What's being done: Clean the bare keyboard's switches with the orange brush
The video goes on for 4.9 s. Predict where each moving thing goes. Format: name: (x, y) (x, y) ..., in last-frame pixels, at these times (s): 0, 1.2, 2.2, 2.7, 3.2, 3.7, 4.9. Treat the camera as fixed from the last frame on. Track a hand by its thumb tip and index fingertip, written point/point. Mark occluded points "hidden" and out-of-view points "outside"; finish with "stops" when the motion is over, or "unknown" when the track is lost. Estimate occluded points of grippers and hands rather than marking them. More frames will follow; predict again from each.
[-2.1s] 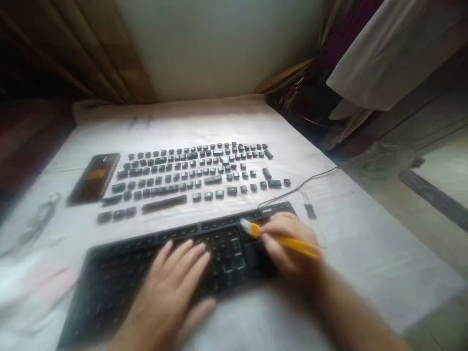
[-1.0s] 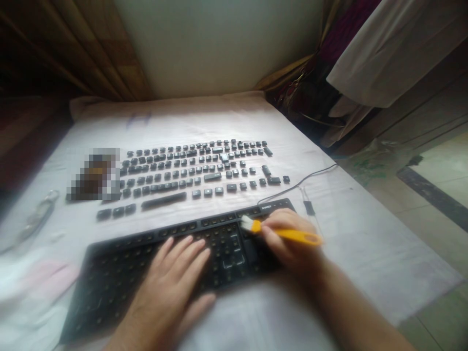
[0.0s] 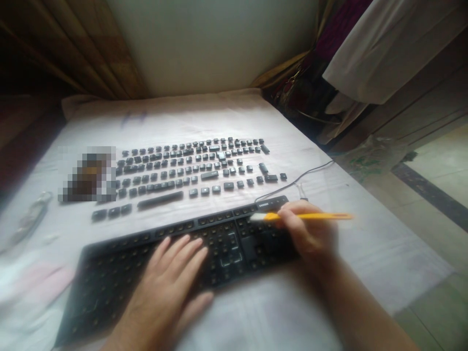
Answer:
orange brush: (301, 216) (285, 219) (281, 223) (289, 219) (296, 214) (291, 215) (290, 216)
right hand: (282, 210)/(282, 222) (270, 214)/(270, 226) (266, 219)/(267, 231) (274, 213)/(273, 224) (280, 210)/(281, 223) (274, 210)/(275, 222) (274, 211)/(277, 227)

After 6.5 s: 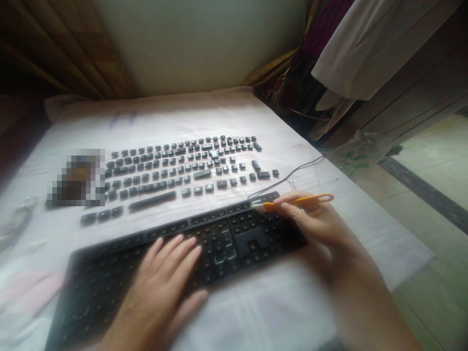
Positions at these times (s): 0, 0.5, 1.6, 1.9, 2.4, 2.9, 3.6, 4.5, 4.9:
orange brush: (294, 203) (292, 202) (297, 201) (291, 202) (292, 201) (313, 191) (299, 198) (307, 194) (296, 198)
right hand: (276, 204)/(274, 205) (280, 204)/(276, 205) (284, 202)/(279, 204) (278, 205)/(273, 205) (279, 204)/(272, 206) (302, 188)/(292, 193) (289, 198)/(281, 200) (293, 193)/(286, 197) (284, 198)/(277, 201)

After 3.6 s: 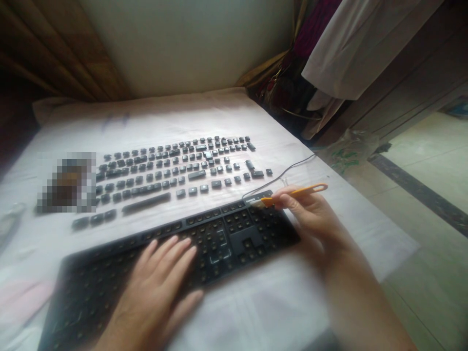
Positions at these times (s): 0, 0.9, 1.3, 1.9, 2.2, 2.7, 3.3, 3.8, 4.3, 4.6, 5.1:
orange brush: (290, 196) (299, 192) (288, 196) (303, 190) (298, 192) (298, 193) (298, 193) (313, 186) (305, 189) (309, 187) (322, 177)
right hand: (281, 196)/(274, 199) (285, 191)/(279, 196) (276, 197)/(270, 199) (289, 188)/(285, 196) (284, 191)/(281, 198) (285, 191)/(283, 197) (285, 190)/(283, 199) (305, 180)/(293, 189) (296, 186)/(286, 194) (301, 183)/(291, 191) (311, 172)/(308, 172)

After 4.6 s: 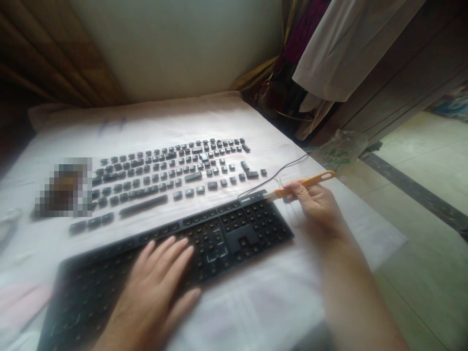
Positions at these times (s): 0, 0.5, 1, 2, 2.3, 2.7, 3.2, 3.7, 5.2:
orange brush: (300, 185) (312, 175) (318, 198) (301, 206) (295, 206) (300, 207) (297, 207) (312, 201) (293, 207)
left hand: (193, 288)/(191, 250) (195, 283)/(192, 249) (194, 279)/(198, 252) (183, 289)/(193, 267) (184, 287)/(195, 267) (184, 289)/(195, 271) (185, 289)/(196, 271) (194, 285)/(202, 259) (198, 286)/(204, 258)
right hand: (292, 182)/(284, 190) (301, 171)/(299, 171) (315, 192)/(299, 198) (294, 200)/(286, 202) (289, 200)/(283, 204) (290, 202)/(284, 203) (289, 200)/(285, 205) (300, 193)/(296, 199) (278, 202)/(278, 207)

